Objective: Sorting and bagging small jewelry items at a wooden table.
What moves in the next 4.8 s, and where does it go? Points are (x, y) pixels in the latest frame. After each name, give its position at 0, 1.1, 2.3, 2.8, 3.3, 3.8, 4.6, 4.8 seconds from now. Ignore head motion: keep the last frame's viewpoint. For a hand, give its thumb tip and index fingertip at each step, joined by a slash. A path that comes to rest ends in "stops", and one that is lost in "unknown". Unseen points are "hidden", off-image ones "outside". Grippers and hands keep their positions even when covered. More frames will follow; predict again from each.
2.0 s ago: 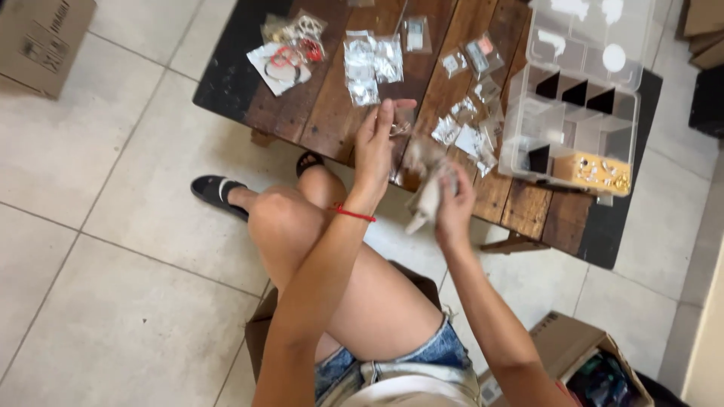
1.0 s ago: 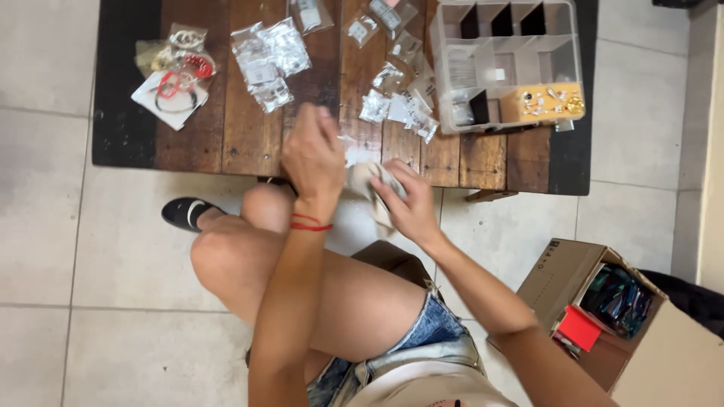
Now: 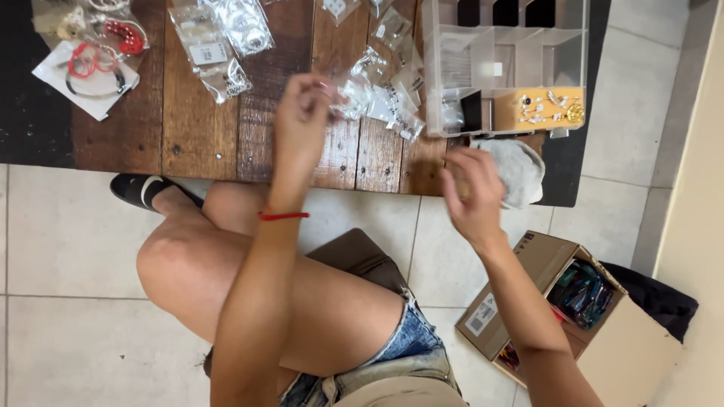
small clear bag with silver rings: (336, 97) (323, 102) (309, 53) stops
small clear bag with thick silver hoops: (355, 99) (355, 99) (303, 99) (308, 69) stops
small clear bag with thin silver hoops: hidden hidden (335, 106) (335, 106) (315, 96) (306, 82) stops
small clear bag with tiny earrings: (409, 127) (395, 134) (369, 130) (369, 130) (369, 130) (368, 130) hidden hidden
left hand: (329, 92)/(330, 84) (293, 102)/(293, 95) (260, 90)/(269, 88) (223, 75)/(223, 71) (220, 76)/(219, 74) (221, 75)/(220, 70) (235, 94)/(235, 87) (255, 97)/(255, 88)
right hand: (442, 169)/(446, 156) (404, 125)/(410, 122) (294, 102)/(288, 78) (332, 67)/(338, 58) (325, 89)/(327, 87) (368, 127)/(368, 115) (506, 37)/(498, 33) (608, 32)/(601, 26)

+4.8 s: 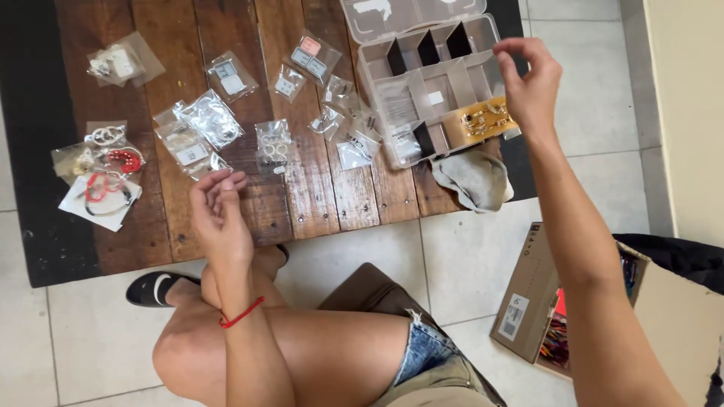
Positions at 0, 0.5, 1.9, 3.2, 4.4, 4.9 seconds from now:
gray polishing cloth: (473, 177) (473, 177) (473, 177) (473, 177) (380, 222) (265, 195)
small shiny bag of silver jewelry: hidden hidden hidden (344, 171) (305, 174) (305, 174)
left hand: (226, 183)/(225, 175) (236, 180)/(234, 172) (224, 185)/(224, 178) (222, 191)/(218, 182) (280, 201)/(282, 190) (221, 218)/(250, 175)
right hand: (503, 52)/(495, 49) (430, 95)/(429, 91) (406, 150)/(401, 133) (346, 202)/(328, 179) (394, 211)/(379, 199) (275, 206)/(259, 190)

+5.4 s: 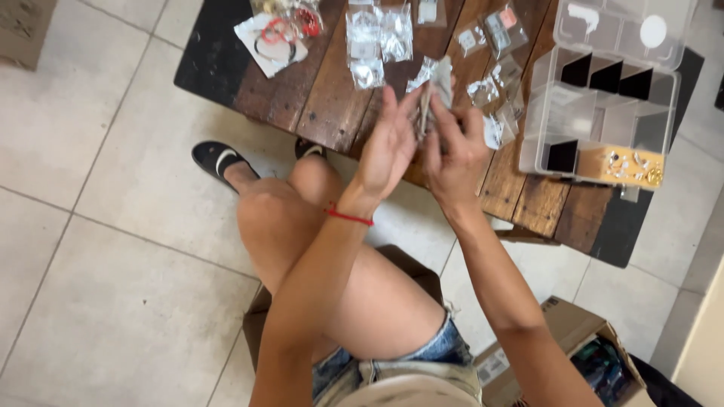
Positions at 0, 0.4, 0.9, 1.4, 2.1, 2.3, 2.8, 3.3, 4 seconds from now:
gray polishing cloth: (436, 96) (405, 118) (455, 150) (454, 154) (502, 173) stops
small clear zip bag with black writing: hidden hidden (443, 139) (428, 137) (444, 129) (435, 120) (390, 113) (406, 123) (418, 117)
left hand: (381, 93)/(435, 82) (388, 96)/(421, 71) (468, 146)/(457, 129) (458, 141)/(443, 129) (414, 107)/(431, 109) (410, 109)/(418, 110) (387, 108)/(390, 107) (405, 117)/(406, 116) (426, 103)/(413, 95)
right hand: (436, 126)/(435, 98) (407, 152)/(399, 129) (476, 147)/(454, 128) (461, 148)/(457, 137) (466, 125)/(467, 123) (457, 116)/(458, 116) (389, 117)/(399, 105) (412, 112)/(409, 114) (421, 109)/(418, 111)

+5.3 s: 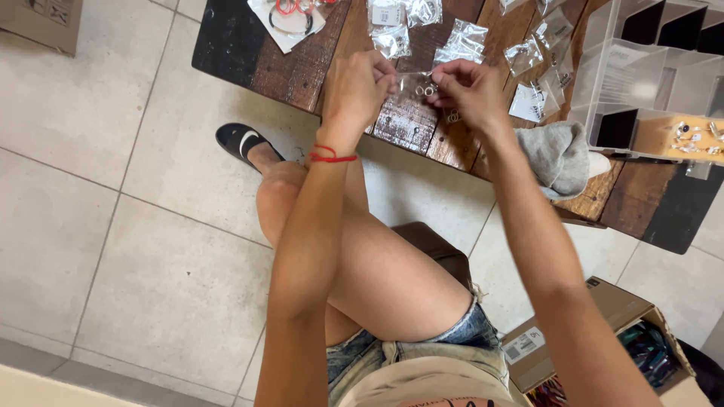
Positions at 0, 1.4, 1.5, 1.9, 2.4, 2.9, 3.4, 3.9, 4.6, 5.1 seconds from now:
small clear zip bag with black writing: (416, 87) (410, 64) (410, 60) (409, 57) (513, 59) hidden hidden hidden hidden hidden
small silver hoop earring: (420, 90) hidden hidden hidden hidden hidden (526, 241) (543, 263) (579, 289) (582, 306)
small silver hoop earring: (430, 90) hidden hidden hidden (414, 92) stops
left hand: (392, 75)/(396, 79) (392, 72)/(393, 73) (394, 69)/(394, 72) (393, 54)/(394, 62) (421, 68)/(420, 64) (415, 89)/(419, 86) (527, 244)/(512, 234) (544, 276)/(538, 263) (573, 286)/(560, 280) (565, 300)/(559, 276)
right hand: (437, 77)/(434, 75) (418, 49)/(421, 45) (416, 58)/(422, 50) (416, 65)/(421, 56) (559, 38)/(524, 4) (533, 95)/(550, 69) (519, 240)/(522, 226) (544, 256)/(547, 245) (588, 308)/(581, 284) (587, 336)/(551, 292)

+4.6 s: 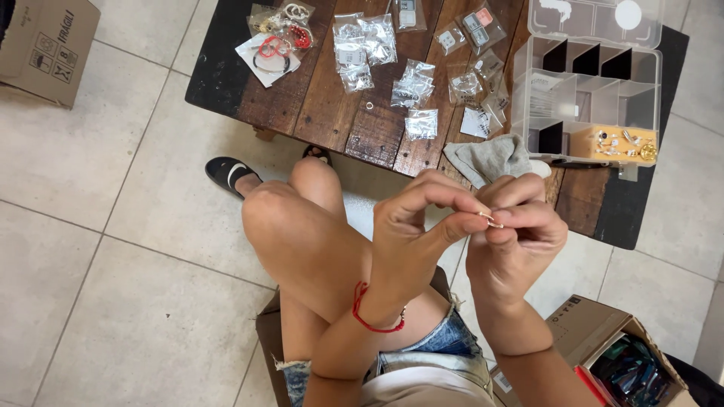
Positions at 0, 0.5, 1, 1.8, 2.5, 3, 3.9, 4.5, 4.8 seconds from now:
small silver hoop earring: (491, 220) (495, 237) (491, 239) (483, 233) (470, 240) (476, 239) hidden hidden (369, 116)
small silver hoop earring: (369, 105) (369, 105) (369, 105) (369, 105) (369, 105) (369, 105) (365, 106) (419, 114) (450, 172)
left hand: (484, 216)/(475, 214) (487, 237)/(481, 221) (485, 239)/(481, 228) (479, 231)/(476, 225) (462, 235)/(468, 233) (467, 234)/(464, 233) (357, 108)/(350, 109) (385, 94)/(373, 99) (446, 178)/(446, 159)
right hand: (498, 233)/(496, 222) (497, 252)/(472, 228) (494, 252)/(474, 232) (481, 247)/(471, 218) (466, 250)/(470, 225) (471, 247)/(473, 224) (367, 107)/(368, 93) (420, 115)/(424, 109) (451, 171)/(455, 163)

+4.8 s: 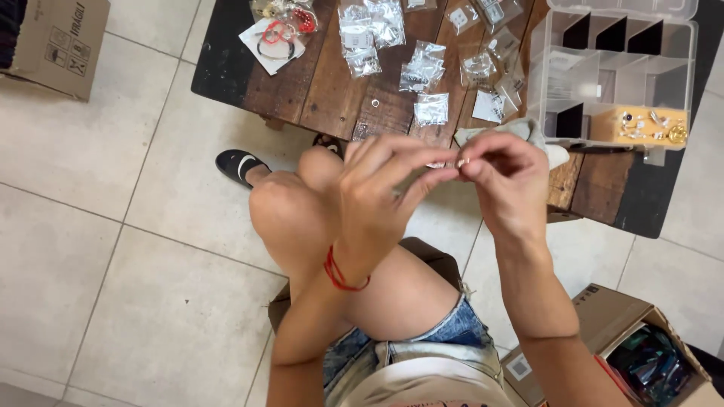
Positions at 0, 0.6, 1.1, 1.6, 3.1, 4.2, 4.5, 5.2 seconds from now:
small clear zip bag with black writing: hidden hidden hidden hidden (486, 69) (425, 108) (432, 132) (442, 122)
small silver hoop earring: (460, 164) (472, 199) (477, 218) (479, 230) hidden (374, 92) stops
left hand: (456, 172)/(455, 152) (466, 205)/(463, 197) (469, 216)/(468, 215) (473, 226)/(474, 222) (383, 92)/(372, 94) (420, 127)/(421, 125) (411, 127)/(418, 130) (428, 137)/(426, 139)
right hand: (462, 163)/(466, 153) (475, 193)/(476, 186) (501, 245)/(461, 182) (471, 252)/(468, 210) (492, 85)/(485, 51) (456, 120)/(460, 119) (457, 135)/(454, 122) (465, 99)/(457, 103)

